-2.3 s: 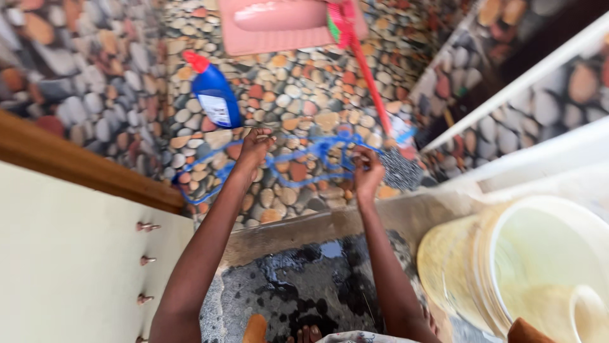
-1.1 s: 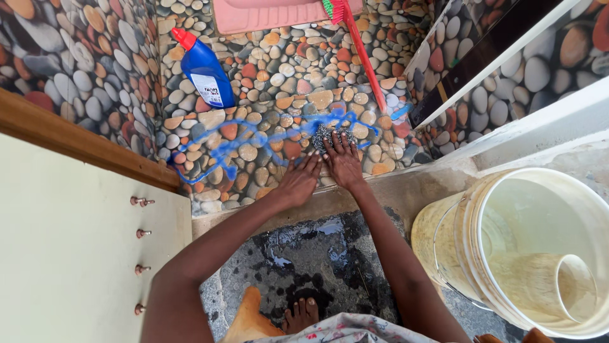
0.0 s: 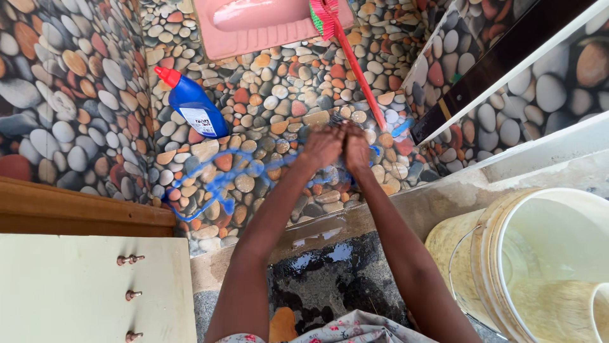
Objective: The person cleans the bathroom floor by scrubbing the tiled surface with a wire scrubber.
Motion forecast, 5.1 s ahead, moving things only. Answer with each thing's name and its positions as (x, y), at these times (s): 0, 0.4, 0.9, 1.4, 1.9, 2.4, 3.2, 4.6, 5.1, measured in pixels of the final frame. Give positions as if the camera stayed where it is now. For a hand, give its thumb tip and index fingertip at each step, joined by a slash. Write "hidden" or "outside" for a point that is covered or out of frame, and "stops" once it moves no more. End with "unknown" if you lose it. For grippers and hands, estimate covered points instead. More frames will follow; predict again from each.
steel wire scrubber: (343, 132) (277, 147) (314, 115) (283, 126) (319, 109) (275, 122) (376, 135) (355, 103) (364, 107)
red toilet brush: (348, 50) (348, 50) (348, 50) (348, 50) (348, 50) (348, 50) (345, 33) (287, 52) (287, 52)
left hand: (327, 146)/(339, 128) (276, 173)/(274, 150) (318, 141)/(312, 120) (284, 151)/(277, 131) (325, 130)/(318, 108) (279, 150)/(272, 129) (382, 107)/(388, 104) (315, 114)/(331, 94) (355, 136)/(357, 113)
right hand: (350, 141)/(349, 124) (289, 165)/(280, 149) (325, 134)/(316, 120) (291, 142)/(279, 128) (329, 122)/(323, 118) (289, 139)/(278, 129) (358, 149)/(358, 146) (354, 124)/(350, 118) (369, 125)/(359, 115)

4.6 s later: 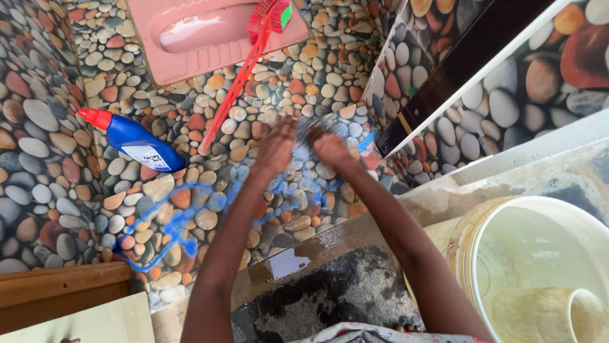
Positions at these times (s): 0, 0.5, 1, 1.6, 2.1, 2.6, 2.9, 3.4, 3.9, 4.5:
steel wire scrubber: (319, 130) (328, 136) (334, 129) (317, 163) (299, 139) (225, 169) (264, 157) (346, 169) (364, 211) (377, 193)
left hand: (279, 145)/(292, 122) (323, 164)/(322, 139) (332, 155)/(328, 128) (320, 196)/(308, 170) (302, 165)/(290, 142) (234, 193)/(217, 174) (275, 175)/(260, 155) (350, 199)/(336, 172) (360, 239)/(354, 208) (370, 216)/(366, 187)
right hand: (322, 148)/(316, 141) (337, 149)/(325, 138) (341, 141)/(328, 126) (326, 177)/(312, 164) (303, 155)/(294, 138) (234, 180)/(221, 170) (279, 169)/(265, 153) (350, 185)/(341, 163) (369, 224)/(360, 203) (374, 203)/(371, 185)

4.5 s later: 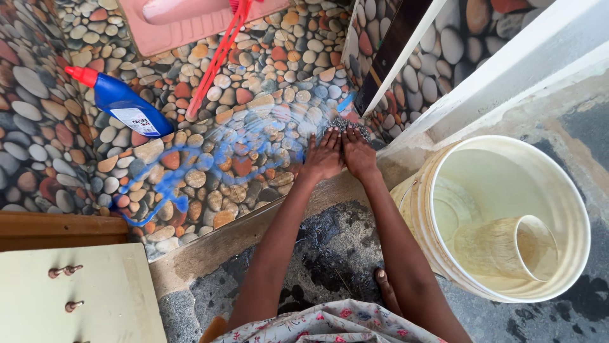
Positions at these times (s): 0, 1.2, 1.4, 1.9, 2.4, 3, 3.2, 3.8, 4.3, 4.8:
steel wire scrubber: (346, 132) (419, 163) stops
cream plastic bucket: (496, 218) (539, 221) (554, 213) (552, 203) (522, 205) stops
left hand: (343, 157)/(339, 132) (500, 167)/(502, 144) (542, 144)/(546, 128) (511, 134)/(506, 138) (384, 103)/(387, 106) (376, 99)/(379, 101) (373, 121)/(379, 104) (370, 137)/(377, 119) (390, 158)/(396, 139) (356, 130)/(364, 118)
right hand: (347, 146)/(344, 131) (521, 152)/(521, 140) (562, 134)/(564, 128) (592, 138)/(581, 134) (491, 131)/(496, 132) (437, 79)/(424, 68) (435, 98)/(421, 86) (425, 110)/(413, 96) (503, 123)/(495, 113) (499, 161)/(503, 157)

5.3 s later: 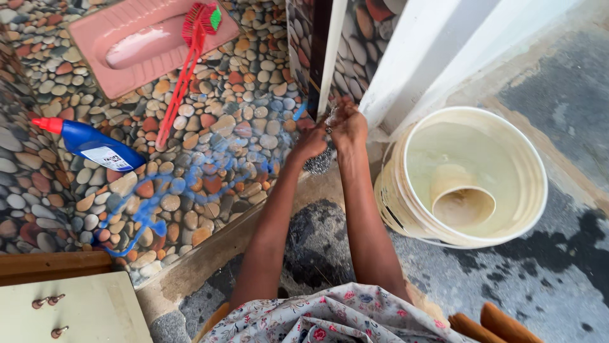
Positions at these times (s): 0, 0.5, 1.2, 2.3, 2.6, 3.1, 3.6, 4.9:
steel wire scrubber: (319, 158) (275, 136) (229, 81) (275, 121) (233, 152) (260, 139) (203, 174) (230, 158)
left hand: (320, 140)/(327, 115) (296, 177)/(294, 150) (271, 116)/(258, 96) (303, 163)/(307, 138) (258, 193)/(258, 174) (300, 173)/(296, 148) (249, 200)/(239, 177) (269, 186)/(262, 162)
right hand: (347, 105)/(343, 98) (289, 163)/(288, 148) (269, 110)/(260, 96) (314, 150)/(311, 136) (262, 179)/(253, 167) (301, 158)/(297, 143) (249, 188)/(240, 174) (278, 176)/(268, 158)

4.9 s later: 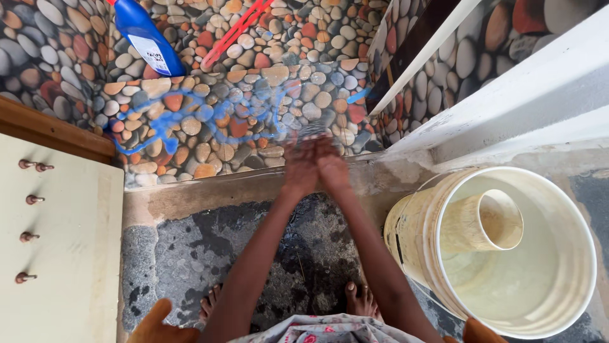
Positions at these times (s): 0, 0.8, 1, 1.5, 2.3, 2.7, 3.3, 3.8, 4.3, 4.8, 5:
steel wire scrubber: (313, 138) (340, 130) (308, 136) (249, 90) (262, 96) (248, 119) (229, 130) (233, 131) (241, 137) (252, 133) (244, 108)
left hand: (314, 168)/(317, 141) (337, 162)/(339, 138) (316, 166)/(313, 143) (265, 118)/(261, 99) (276, 134)/(265, 106) (266, 146)/(253, 127) (251, 155)/(235, 137) (258, 157)/(240, 137) (270, 167)/(249, 144) (278, 167)/(260, 139) (271, 140)/(252, 116)
right hand: (325, 162)/(324, 140) (346, 152)/(344, 136) (319, 155)/(311, 138) (264, 106)/(257, 93) (279, 115)/(268, 98) (268, 135)/(255, 119) (249, 145)/(235, 132) (256, 145)/(242, 130) (263, 151)/(249, 136) (272, 147)/(259, 130) (263, 122)/(250, 106)

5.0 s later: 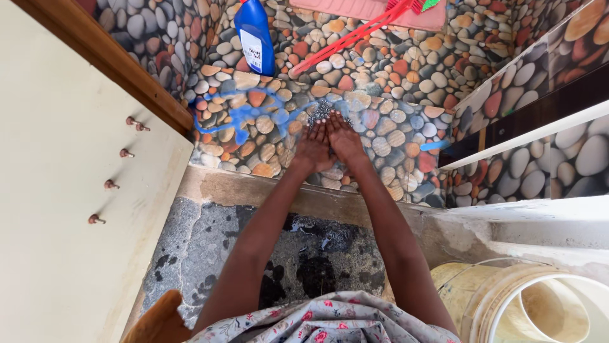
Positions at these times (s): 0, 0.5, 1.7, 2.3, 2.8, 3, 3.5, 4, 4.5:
steel wire scrubber: (323, 116) (329, 116) (322, 90) (351, 92) (377, 92) (345, 88) (386, 93) (362, 97) (393, 131)
left hand: (337, 156)/(327, 126) (341, 158)/(329, 130) (330, 118)/(324, 89) (339, 124)/(336, 123) (369, 129)/(366, 102) (336, 121)/(335, 107) (376, 126)/(376, 103) (366, 132)/(360, 106) (381, 171)/(382, 144)
right hand: (334, 135)/(328, 117) (338, 135)/(331, 118) (329, 100)/(325, 84) (333, 109)/(338, 100) (370, 105)/(376, 90) (340, 103)/(344, 86) (383, 110)/(388, 91) (366, 110)/(363, 92) (389, 146)/(390, 127)

